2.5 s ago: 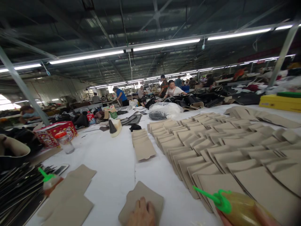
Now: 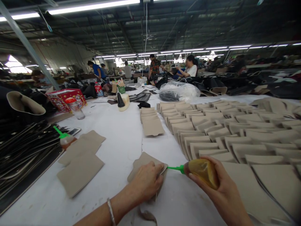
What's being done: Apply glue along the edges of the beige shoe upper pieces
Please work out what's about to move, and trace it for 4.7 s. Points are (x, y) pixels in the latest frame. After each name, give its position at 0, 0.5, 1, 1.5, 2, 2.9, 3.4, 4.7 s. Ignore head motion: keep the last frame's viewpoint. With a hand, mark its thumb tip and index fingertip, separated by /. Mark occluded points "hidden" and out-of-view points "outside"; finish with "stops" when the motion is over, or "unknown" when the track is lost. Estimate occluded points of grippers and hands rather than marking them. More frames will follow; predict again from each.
glue bottle with green nozzle: (201, 172) (203, 171) (203, 177) (203, 178) (205, 179) (202, 191) (200, 200) (205, 175)
right hand: (194, 172)/(202, 159) (196, 172)/(204, 159) (196, 176)/(203, 163) (197, 178)/(202, 165) (200, 177)/(206, 165) (195, 195)/(199, 178) (195, 200)/(199, 182) (197, 175)/(205, 163)

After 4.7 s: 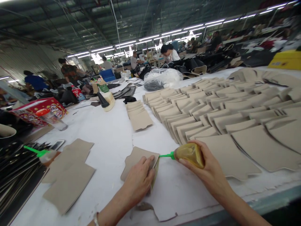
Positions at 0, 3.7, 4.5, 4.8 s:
glue bottle with green nozzle: (189, 154) (214, 167) (188, 158) (186, 163)
beige shoe upper piece: (140, 168) (145, 129) stops
beige shoe upper piece: (69, 186) (137, 174) (138, 173) (137, 170)
left hand: (152, 168)/(155, 158) (150, 186)/(152, 173) (151, 164)/(158, 159) (151, 167)/(158, 161)
right hand: (182, 157)/(189, 144) (209, 164)/(210, 153) (179, 161)/(187, 144) (178, 164)/(182, 147)

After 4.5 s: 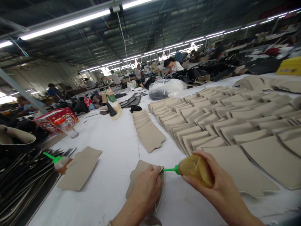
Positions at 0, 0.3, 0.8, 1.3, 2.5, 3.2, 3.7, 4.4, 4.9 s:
glue bottle with green nozzle: (195, 169) (193, 174) (192, 171) (194, 167) (195, 186) (194, 199) (197, 203) (198, 205) (199, 206)
right hand: (186, 172)/(193, 154) (184, 175)/(188, 158) (185, 172)/(189, 156) (188, 169)/(192, 154) (189, 190)/(192, 170) (191, 198)/(192, 177) (191, 205)/(193, 182) unknown

